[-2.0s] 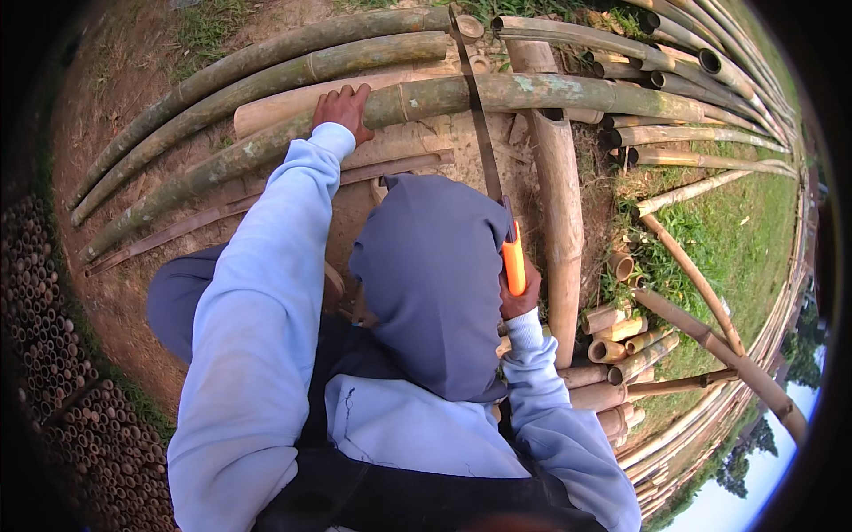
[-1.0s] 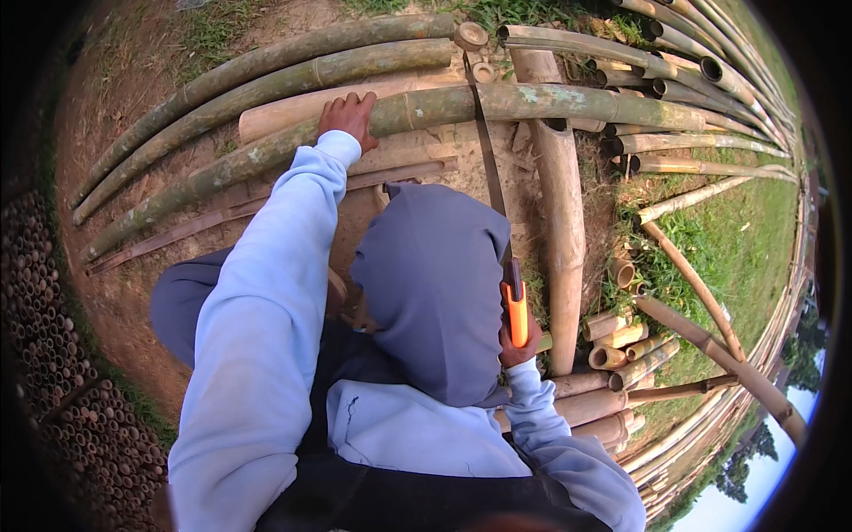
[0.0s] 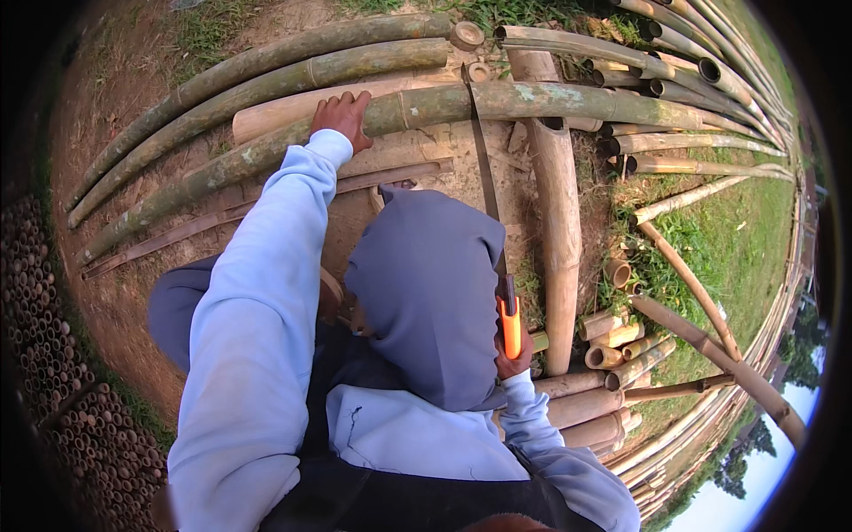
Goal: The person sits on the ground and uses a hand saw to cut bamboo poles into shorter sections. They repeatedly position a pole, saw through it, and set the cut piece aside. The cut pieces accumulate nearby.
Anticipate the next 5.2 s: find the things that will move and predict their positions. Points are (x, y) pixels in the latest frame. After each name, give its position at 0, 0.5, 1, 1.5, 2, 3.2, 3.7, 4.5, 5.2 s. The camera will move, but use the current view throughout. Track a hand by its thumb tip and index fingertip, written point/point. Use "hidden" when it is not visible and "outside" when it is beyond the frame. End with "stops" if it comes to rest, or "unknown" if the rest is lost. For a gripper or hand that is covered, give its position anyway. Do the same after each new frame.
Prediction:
hand saw with orange handle: (493, 213) (490, 205) (490, 207) (489, 203) (481, 138) (476, 96) (479, 112) (488, 123) (492, 135)
long green bamboo pole with pale lichen patches: (391, 113) (391, 113) (391, 114) (391, 113) (392, 110) (336, 119) (353, 118) (374, 121) (368, 116)
left hand: (365, 139)/(364, 100) (365, 139)/(364, 100) (363, 142)/(364, 104) (363, 140)/(363, 103) (366, 136)/(366, 96) (216, 191)/(209, 173) (280, 144)/(271, 105) (308, 155)/(305, 119) (289, 157)/(291, 119)
right hand: (493, 324)/(503, 302) (489, 319)/(495, 302) (489, 310)/(495, 294) (487, 300)/(492, 287) (482, 225)/(488, 210) (514, 245)/(521, 228) (518, 254)/(526, 236) (505, 276)/(515, 257) (493, 243)/(501, 217)

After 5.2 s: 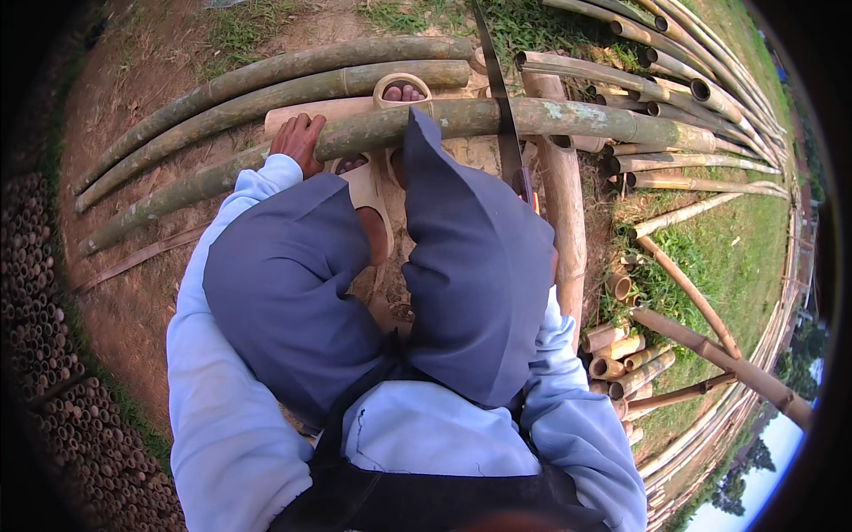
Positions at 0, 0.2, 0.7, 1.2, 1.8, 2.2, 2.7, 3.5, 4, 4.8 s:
hand saw with orange handle: (510, 149) (507, 149) (515, 226) (501, 140) (511, 254) (499, 148) (500, 146) (511, 237) (509, 235) (499, 142)
long green bamboo pole with pale lichen patches: (395, 126) (393, 126) (388, 129) (382, 129) (365, 132) (355, 130) stops
left hand: (315, 160)/(321, 123) (313, 162)/(321, 121) (311, 163)/(317, 126) (345, 114)/(353, 78) (455, 141)/(447, 107) (455, 138)/(449, 103) (455, 135)/(448, 100) (456, 140)/(447, 105) (454, 135)/(443, 104) (450, 113)/(444, 98)
right hand: (508, 248)/(516, 225) (507, 246)/(517, 222) (515, 315)/(525, 293) (495, 221)/(501, 210) (506, 339)/(514, 319) (494, 222)/(501, 220) (496, 228)/(502, 222) (510, 331)/(522, 310) (508, 325)/(517, 305) (499, 220)/(504, 214)

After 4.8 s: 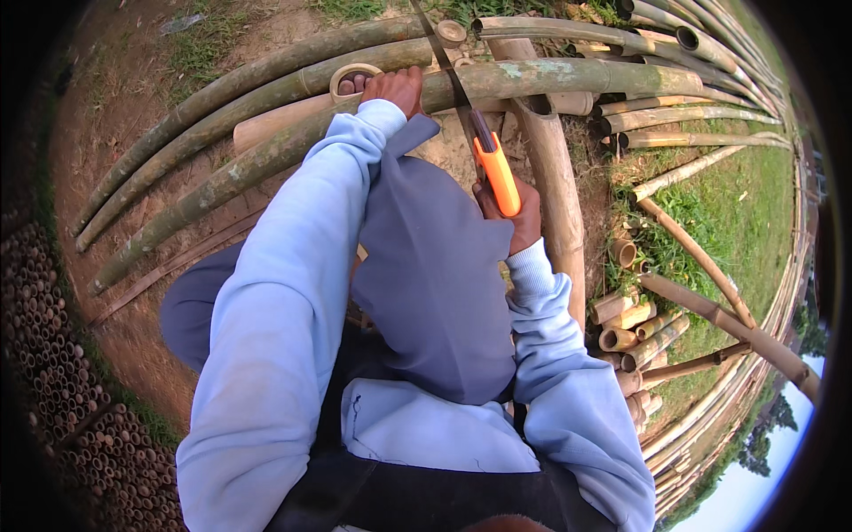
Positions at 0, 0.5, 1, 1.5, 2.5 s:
hand saw with orange handle: (467, 117) (469, 120) (472, 140) (477, 157) (490, 202)
left hand: (415, 94)/(406, 80) (422, 116)/(411, 84) (417, 102)/(407, 86) stops
right hand: (477, 201)/(483, 193) (482, 201)/(485, 186) (482, 226)/(486, 216) (486, 238)/(490, 221) (494, 281)/(498, 261)

